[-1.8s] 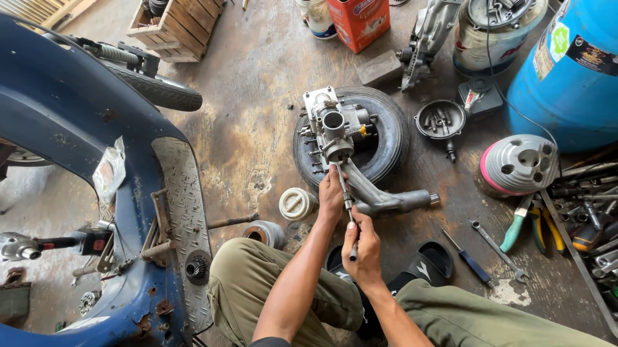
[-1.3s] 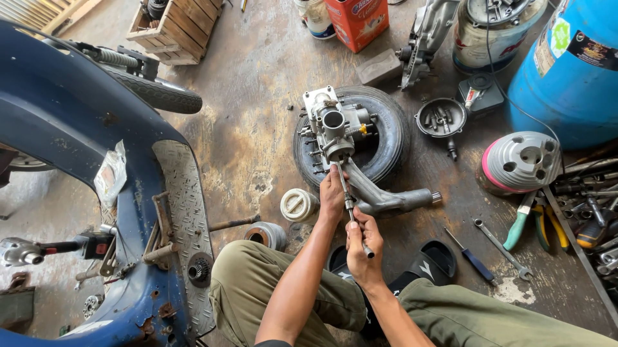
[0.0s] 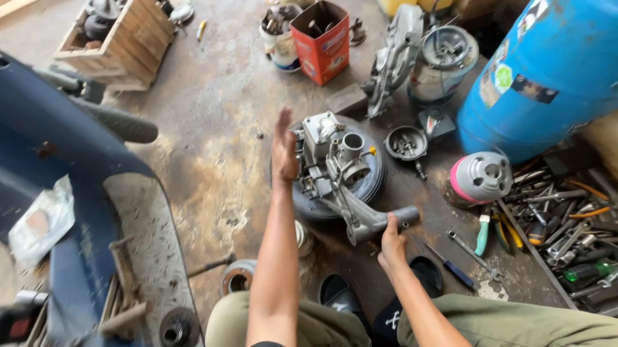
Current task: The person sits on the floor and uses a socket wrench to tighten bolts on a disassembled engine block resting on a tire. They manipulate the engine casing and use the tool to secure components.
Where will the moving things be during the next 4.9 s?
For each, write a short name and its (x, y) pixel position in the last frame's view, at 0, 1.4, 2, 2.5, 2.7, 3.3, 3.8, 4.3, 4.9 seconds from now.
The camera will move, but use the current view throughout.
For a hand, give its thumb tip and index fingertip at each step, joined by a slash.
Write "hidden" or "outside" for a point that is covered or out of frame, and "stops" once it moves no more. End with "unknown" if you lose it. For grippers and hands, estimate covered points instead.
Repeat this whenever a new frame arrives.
silver engine casing with carburetor: (346, 178) (349, 156) (344, 110) (343, 122) (353, 124) (350, 150) (349, 148) (342, 150) (342, 150)
Y-shaped socket wrench: (402, 227) hidden hidden hidden hidden (424, 172) (458, 175) (452, 168) (448, 166)
left hand: (293, 134)/(285, 109) (325, 146)/(306, 105) (303, 91)/(287, 103) (309, 94)/(280, 101) (332, 94)/(293, 81) (349, 124)/(314, 100) (350, 114)/(314, 98) (350, 114)/(310, 99) (352, 117)/(314, 103)
right hand: (388, 207)/(389, 224) (426, 160)/(430, 170) (424, 62)/(426, 75) (440, 105)/(443, 121) (450, 120)/(449, 135) (415, 166)/(415, 184) (447, 172)/(443, 162) (441, 166)/(433, 156) (441, 166)/(429, 156)

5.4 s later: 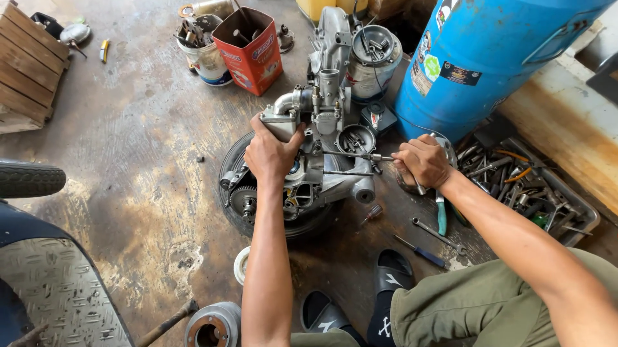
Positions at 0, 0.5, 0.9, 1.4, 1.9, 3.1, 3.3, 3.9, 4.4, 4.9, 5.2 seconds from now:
Y-shaped socket wrench: (402, 160) (402, 161) (406, 159) (409, 155) (409, 153) (408, 161) (407, 160) (409, 159) (408, 158) (409, 165) (392, 178)
right hand: (394, 163)/(396, 157) (399, 150)/(400, 164) (395, 148)/(393, 164) (410, 145)/(406, 144) (407, 145)/(400, 155) (396, 168)/(397, 150) (401, 157)/(401, 162) (405, 149)/(399, 164) (402, 148)/(397, 165) (415, 161)/(405, 172) (392, 169)/(387, 158)

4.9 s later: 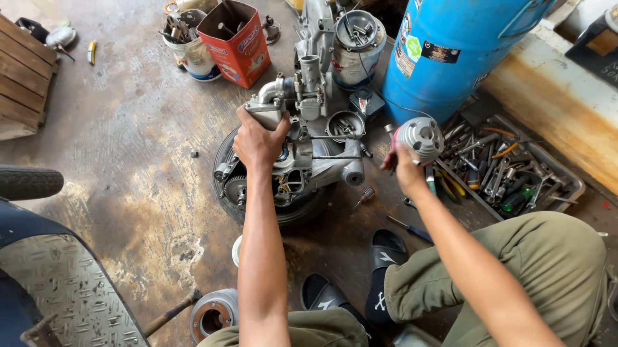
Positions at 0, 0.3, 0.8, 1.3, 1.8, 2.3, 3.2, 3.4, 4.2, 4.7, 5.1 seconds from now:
silver engine casing with carburetor: (295, 150) (299, 150) (302, 147) (292, 151) (276, 149) (246, 205) (250, 188) (276, 166) (293, 177) (306, 185) (305, 184)
Y-shaped socket wrench: (393, 147) (377, 160) (378, 167) (371, 170) (359, 193) (343, 223) (354, 202) (377, 178) (370, 209) (377, 214) (383, 212)
left hand: (288, 116)/(250, 110) (290, 117)/(250, 111) (285, 130)/(244, 121) (281, 125)/(241, 115) (254, 107)/(223, 110) (177, 158)/(169, 155) (176, 160)/(168, 160) (222, 131)/(199, 131) (268, 166)/(238, 146) (285, 178)/(249, 152) (290, 186)/(252, 160)
right hand: (398, 142)/(390, 153) (376, 152)/(371, 141) (383, 150)/(370, 152) (358, 153)/(345, 157) (356, 152)/(348, 159) (332, 208)/(317, 214) (342, 188)/(327, 193) (349, 190)/(357, 161) (370, 193)/(359, 197) (373, 198)/(371, 202) (378, 196)/(379, 199)

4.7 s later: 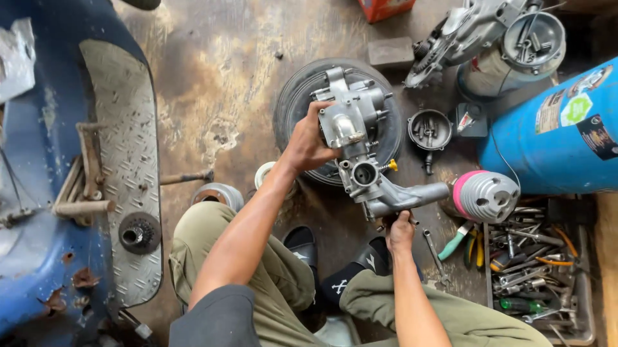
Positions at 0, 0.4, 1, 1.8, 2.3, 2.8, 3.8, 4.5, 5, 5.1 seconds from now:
silver engine casing with carburetor: (359, 159) (359, 157) (356, 156) (368, 152) (371, 156) (374, 163) (366, 160) (373, 159) stops
Y-shaped socket wrench: (400, 223) (406, 225) (415, 226) (383, 218) (382, 219) (414, 236) (397, 253) (392, 226) (402, 236) (406, 248)
left hand: (347, 150)/(332, 104) (346, 160)/(330, 113) (342, 155)/(325, 110) (351, 137)/(337, 96) (349, 138)/(337, 98) (352, 138)/(341, 98) (350, 131)/(326, 81) (364, 128)/(341, 77) stops
right hand: (408, 208)/(403, 208) (414, 209)/(412, 211) (419, 204)/(418, 204) (369, 211)/(382, 203) (368, 212)/(381, 205) (398, 228)/(405, 221) (391, 241)/(391, 227) (382, 214)/(381, 222) (398, 229)/(398, 215) (403, 238)/(408, 222)

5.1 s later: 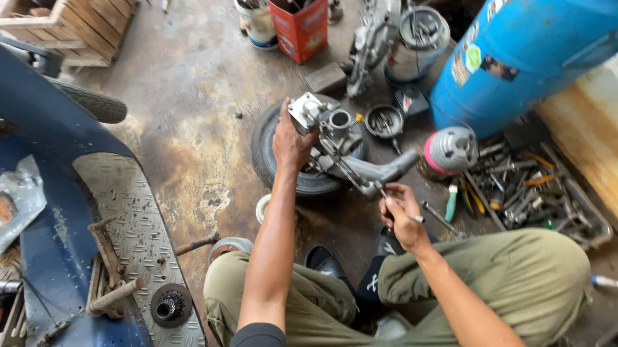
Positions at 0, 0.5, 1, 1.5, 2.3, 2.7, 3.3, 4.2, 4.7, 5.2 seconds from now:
Y-shaped socket wrench: (396, 205) (395, 211) (389, 209) (387, 210) (379, 211) (378, 211) (374, 213) (381, 210) stops
left hand: (319, 128)/(288, 98) (318, 126)/(288, 99) (312, 128)/(286, 100) (313, 131)/(286, 103) (312, 130)/(283, 103) (309, 131)/(279, 105) (304, 131)/(277, 107) (303, 132)/(277, 109) (309, 132)/(280, 107) (310, 130)/(281, 104)
right hand: (390, 199)/(387, 185) (388, 199)/(377, 190) (379, 198)/(370, 192) (381, 200)/(371, 196) (370, 204)/(367, 198) (368, 216)/(371, 195) (374, 209)/(368, 206) (368, 216)/(367, 205) (387, 205)/(375, 201) (398, 209)/(398, 194)

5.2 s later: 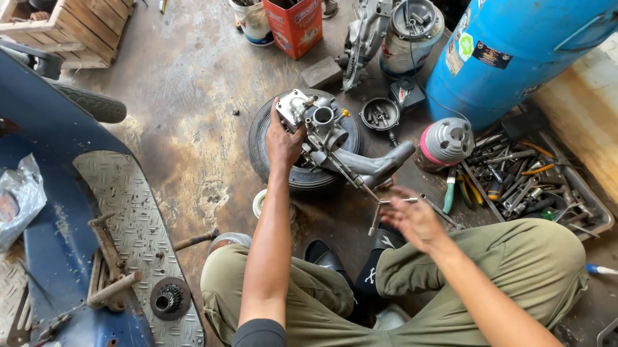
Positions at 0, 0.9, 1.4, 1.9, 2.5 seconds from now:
right hand: (394, 201)/(394, 187) (378, 209)/(370, 193) (380, 203)/(373, 210) (385, 201)/(394, 187) (370, 208)/(359, 204)

